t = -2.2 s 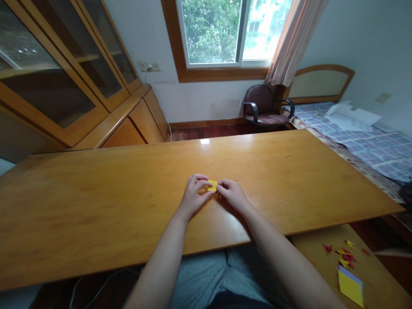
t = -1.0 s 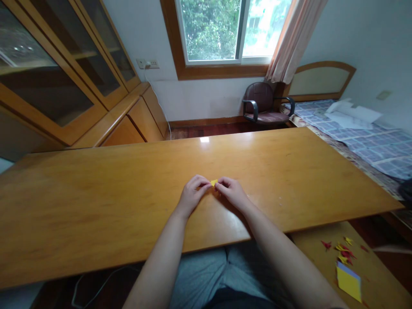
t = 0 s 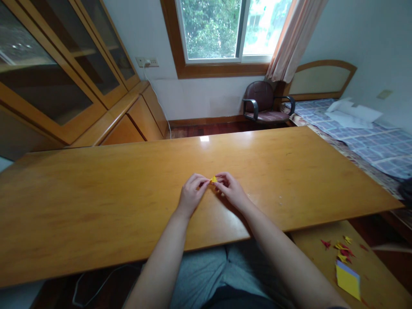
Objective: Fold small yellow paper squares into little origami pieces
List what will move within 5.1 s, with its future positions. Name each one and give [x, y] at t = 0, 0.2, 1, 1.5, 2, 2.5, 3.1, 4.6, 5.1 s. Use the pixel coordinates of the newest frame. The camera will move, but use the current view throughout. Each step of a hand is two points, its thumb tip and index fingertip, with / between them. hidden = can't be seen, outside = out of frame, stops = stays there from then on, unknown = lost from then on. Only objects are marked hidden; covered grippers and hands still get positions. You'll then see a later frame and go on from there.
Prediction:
right hand: [215, 183]/[216, 178] [216, 183]/[217, 177] [217, 183]/[218, 176] [217, 183]/[217, 178] [218, 183]/[218, 181] [220, 184]/[217, 183] [224, 181]/[219, 182] [220, 182]/[221, 174] [220, 182]/[217, 176]

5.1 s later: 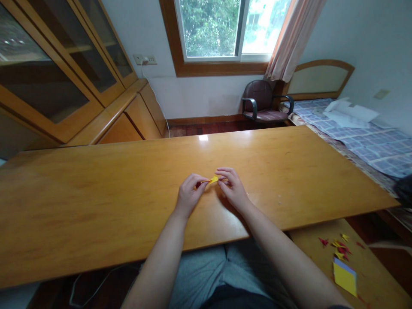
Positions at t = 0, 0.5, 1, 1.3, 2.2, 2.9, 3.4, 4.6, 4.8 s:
left hand: [208, 183]/[208, 183] [203, 180]/[203, 181] [202, 179]/[201, 174] [205, 181]/[204, 178] [212, 187]/[210, 175] stops
right hand: [219, 182]/[215, 175] [215, 184]/[215, 176] [215, 185]/[211, 182] [215, 186]/[210, 184] [218, 184]/[215, 185] [215, 186]/[213, 186] [213, 188]/[210, 181] stops

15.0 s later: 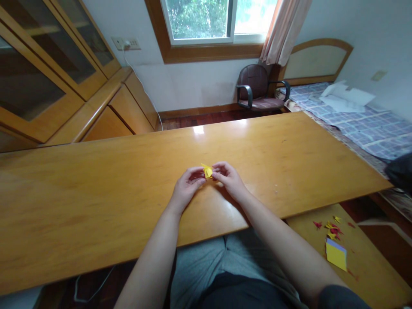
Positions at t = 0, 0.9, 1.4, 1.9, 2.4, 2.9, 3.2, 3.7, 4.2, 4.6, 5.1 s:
small folded yellow origami paper: [207, 172] [207, 174] [206, 174] [207, 174] [209, 175] [207, 173] [207, 168] [206, 154] stops
left hand: [205, 180]/[203, 170] [204, 177]/[205, 173] [204, 177]/[205, 172] [205, 179]/[208, 173] [206, 179]/[208, 173] [205, 177]/[206, 173] [204, 173]/[204, 170] [206, 159]/[204, 156] [200, 155]/[199, 155] [200, 158]/[202, 156] [200, 159]/[200, 157]
right hand: [212, 174]/[213, 168] [206, 180]/[208, 176] [205, 180]/[207, 175] [212, 177]/[209, 176] [212, 174]/[212, 176] [210, 173]/[209, 171] [210, 170]/[206, 167] [209, 155]/[206, 153] [203, 156]/[202, 150] [206, 155]/[204, 153] [207, 158]/[203, 155]

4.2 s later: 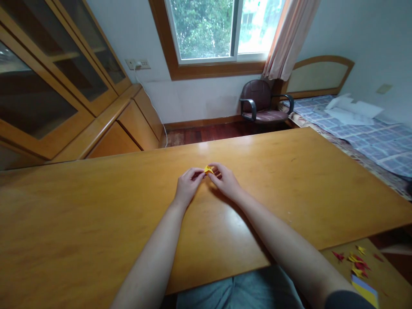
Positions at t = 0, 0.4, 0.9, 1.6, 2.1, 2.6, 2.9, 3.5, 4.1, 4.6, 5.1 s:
small folded yellow origami paper: [208, 170] [209, 172] [209, 173] [209, 176] [208, 176] [208, 178] stops
left hand: [205, 174]/[205, 173] [205, 178]/[207, 175] [206, 179]/[206, 176] [208, 182]/[209, 175] stops
right hand: [209, 174]/[207, 167] [212, 174]/[210, 171] [213, 177]/[208, 174] [214, 177]/[210, 177] [215, 177]/[210, 176] [215, 178]/[211, 178] stops

